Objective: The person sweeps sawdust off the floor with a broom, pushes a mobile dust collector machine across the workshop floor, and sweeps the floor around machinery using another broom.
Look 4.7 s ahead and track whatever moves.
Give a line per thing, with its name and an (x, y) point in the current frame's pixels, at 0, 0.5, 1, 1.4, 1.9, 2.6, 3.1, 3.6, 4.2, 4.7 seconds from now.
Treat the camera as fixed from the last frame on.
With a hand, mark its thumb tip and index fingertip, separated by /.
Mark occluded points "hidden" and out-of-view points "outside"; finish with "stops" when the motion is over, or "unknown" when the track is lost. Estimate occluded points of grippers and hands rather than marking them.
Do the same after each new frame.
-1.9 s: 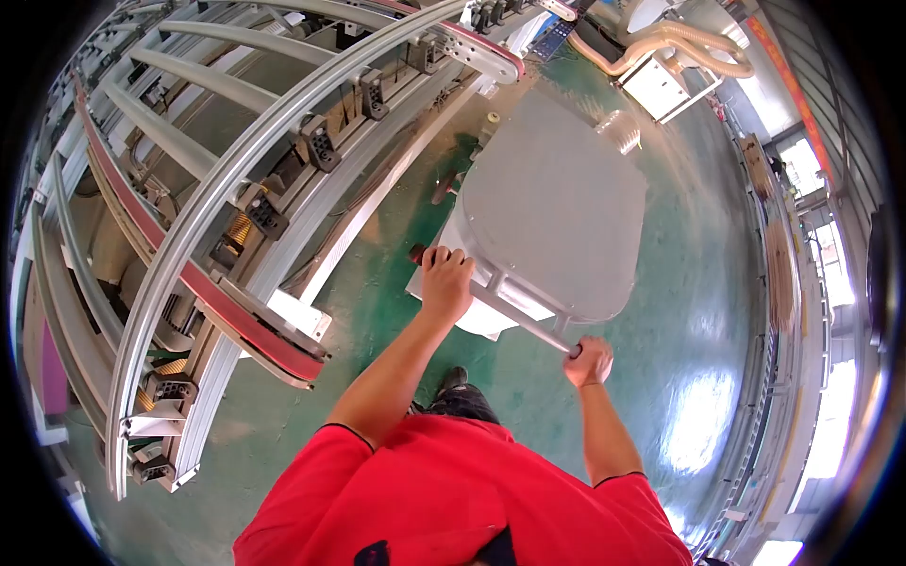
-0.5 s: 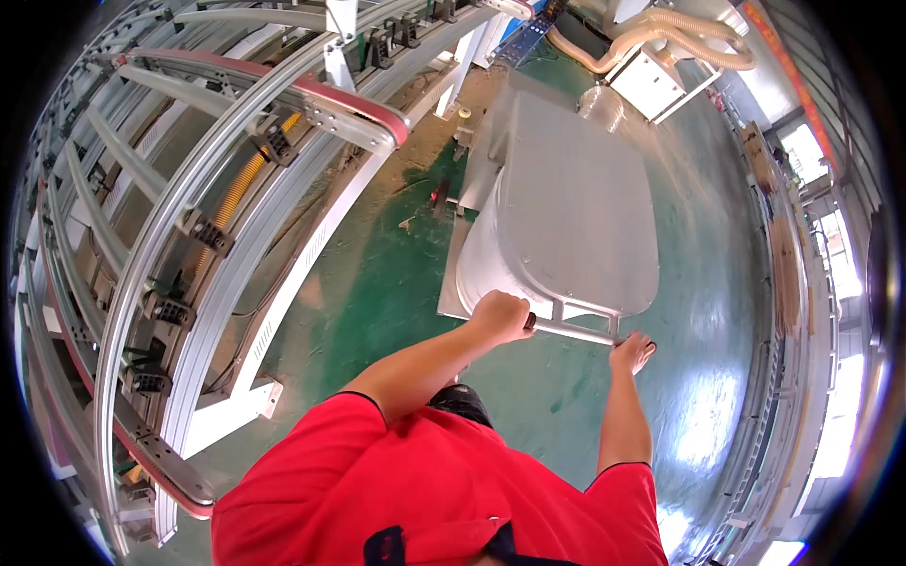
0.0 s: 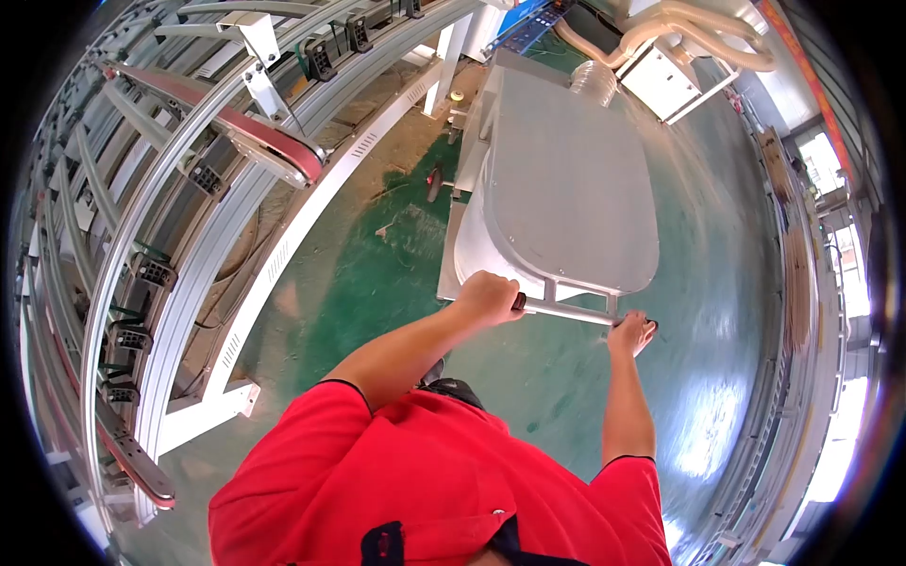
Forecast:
grey mobile dust collector machine: (559, 187) (567, 136) (569, 101) (581, 82) (593, 89) (621, 148) (636, 226) (599, 295) (561, 306) (573, 264)
left hand: (522, 310)/(503, 297) (544, 230)/(527, 220) (559, 176)/(543, 169) (569, 146)/(553, 138) (567, 151)/(552, 144) (551, 225)/(539, 212) (500, 318)/(498, 287) (436, 390)/(438, 397) (374, 401)/(377, 412) (389, 320)/(386, 330)
right hand: (617, 325)/(629, 317) (629, 259)/(639, 254) (635, 215)/(643, 209) (636, 186)/(644, 180) (634, 189)/(640, 185) (639, 254)/(638, 252) (635, 366)/(640, 354) (596, 451)/(607, 442) (542, 488)/(564, 485) (550, 435)/(574, 441)

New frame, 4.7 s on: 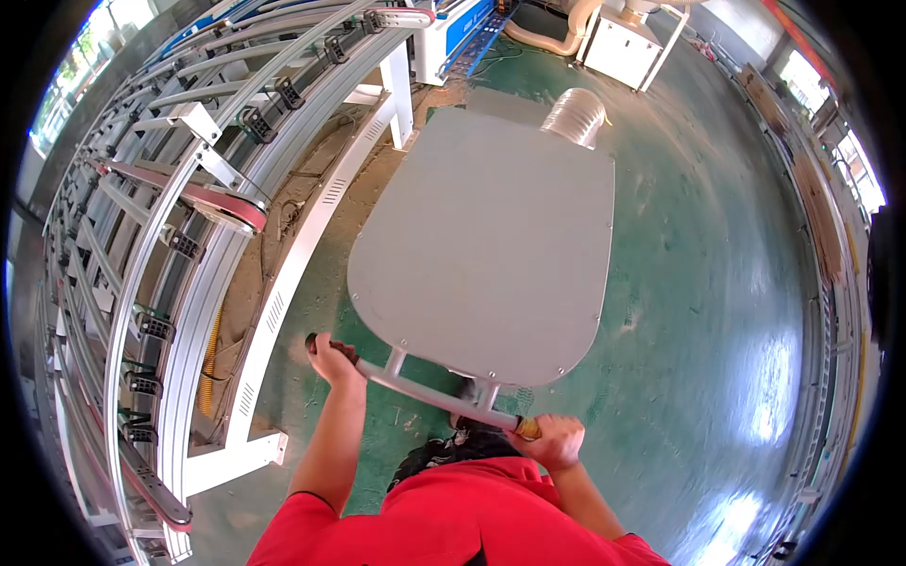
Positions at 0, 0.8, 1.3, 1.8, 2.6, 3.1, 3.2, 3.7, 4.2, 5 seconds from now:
grey mobile dust collector machine: (488, 243) (494, 111) (499, 66) (508, 33) (512, 27) (529, 30) (533, 34) (531, 67) (555, 113) (618, 227)
left hand: (326, 333)/(326, 342) (433, 165)/(427, 183) (454, 97)/(446, 117) (464, 52)/(450, 56) (490, 35)/(483, 40) (495, 50)/(484, 54) (499, 56)/(488, 61) (520, 101)/(506, 106) (560, 201)/(531, 199) (641, 376)/(616, 373)
right hand: (511, 430)/(541, 434) (582, 227)/(596, 217) (581, 157)/(590, 152) (574, 100)/(581, 96) (578, 79)/(583, 76) (585, 89)/(591, 88) (589, 93)/(596, 93) (626, 149)/(631, 150) (662, 224)/(663, 221) (713, 324)/(713, 322)

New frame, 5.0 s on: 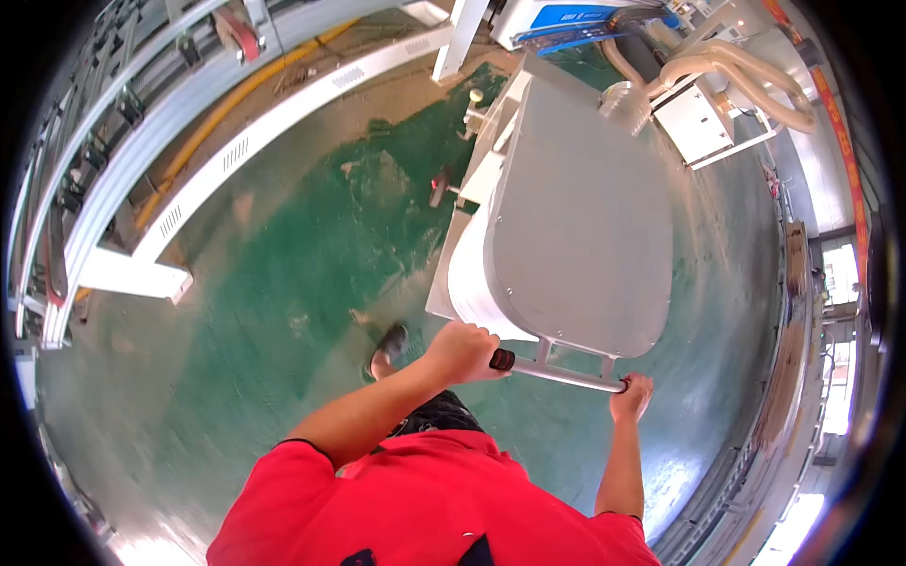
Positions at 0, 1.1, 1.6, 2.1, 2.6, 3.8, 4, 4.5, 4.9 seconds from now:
grey mobile dust collector machine: (569, 215) (599, 193) (577, 124) (571, 84) (561, 75) (512, 85) (492, 100) (470, 140) (451, 172)
left hand: (504, 373)/(479, 352) (568, 331)/(544, 318) (561, 207)/(533, 192) (547, 122)/(522, 110) (533, 96)/(510, 87) (408, 116)/(390, 106) (365, 128)/(351, 117) (294, 191)/(289, 179) (256, 269)/(250, 248)
right hand: (624, 383)/(623, 381) (658, 331)/(659, 329) (652, 241)/(651, 239) (639, 174)/(639, 172) (628, 154)/(628, 151) (555, 194)/(558, 191) (523, 218)/(523, 213) (472, 306)/(470, 302) (435, 380)/(433, 377)

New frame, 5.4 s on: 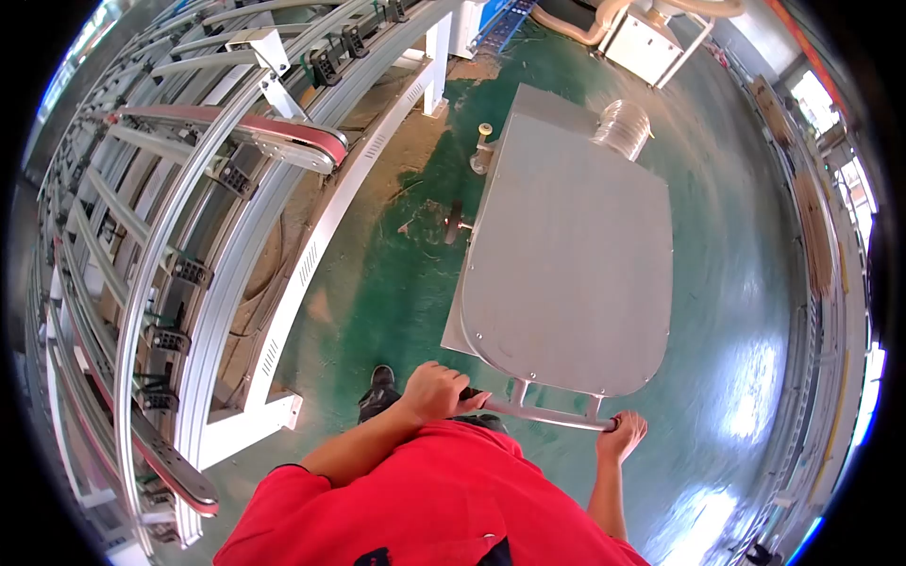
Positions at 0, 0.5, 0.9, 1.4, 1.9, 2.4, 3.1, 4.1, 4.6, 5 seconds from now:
grey mobile dust collector machine: (566, 252) (552, 252) (577, 239) (630, 211) (677, 182) (714, 168) (631, 165) stops
left hand: (484, 397)/(454, 394) (411, 338)/(395, 345) (428, 293)/(416, 299) (526, 254)/(512, 259) (609, 211)/(596, 214) (658, 170)/(655, 168) (740, 257)/(740, 254) (773, 291)/(769, 290) (753, 278)/(750, 280) (792, 223)/(790, 223)
right hand: (617, 422)/(616, 422) (557, 443)/(559, 440) (559, 420)/(563, 419) (635, 365)/(636, 364) (683, 305)/(688, 303) (725, 271)/(730, 263) (740, 365)/(740, 365) (745, 371)/(743, 370) (788, 313)/(787, 312) (782, 292)/(780, 294)

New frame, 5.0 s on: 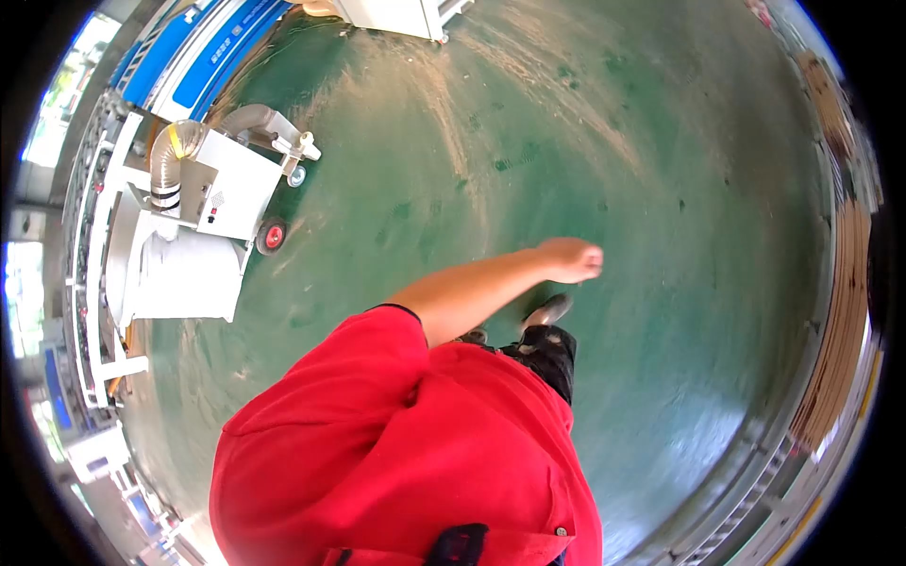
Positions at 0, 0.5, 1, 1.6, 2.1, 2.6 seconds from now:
left hand: (590, 272)/(586, 268) (512, 197)/(501, 201) (683, 23)/(678, 25) (646, 16)/(639, 19) outside outside
right hand: (541, 442)/(536, 443) (742, 222)/(738, 224) (734, 152)/(732, 154) (736, 23)/(734, 22) (720, 20)/(719, 20) outside

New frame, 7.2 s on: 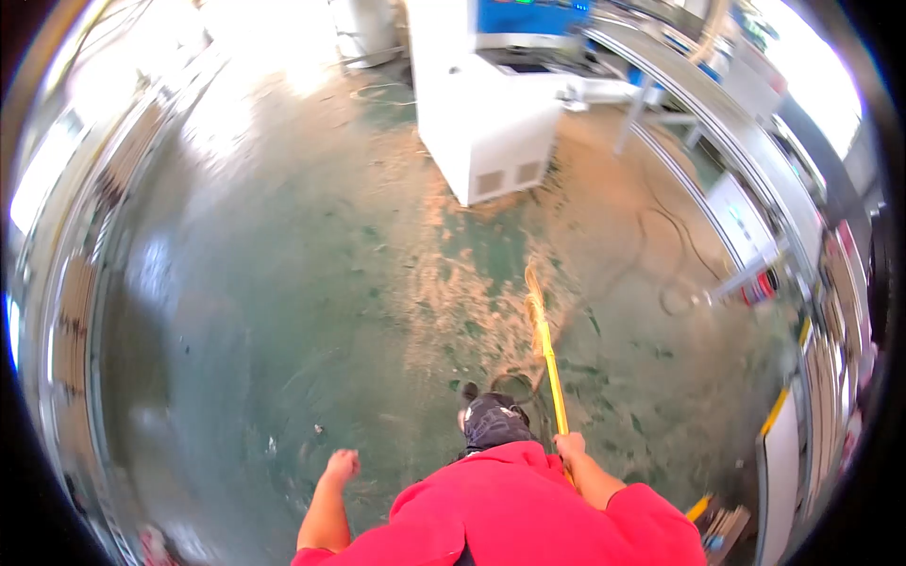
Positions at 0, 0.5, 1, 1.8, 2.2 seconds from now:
yellow-handled straw broom: (546, 347) (359, 174) (290, 150) (279, 70) (271, 78)
left hand: (357, 462)/(356, 467) (266, 392)/(266, 396) (209, 243)/(212, 249) (215, 168)/(214, 173) (226, 89)/(226, 92)
right hand: (557, 437)/(560, 443) (369, 225)/(373, 227) (295, 181)/(294, 183) (275, 91)/(277, 92) (267, 86)/(268, 86)

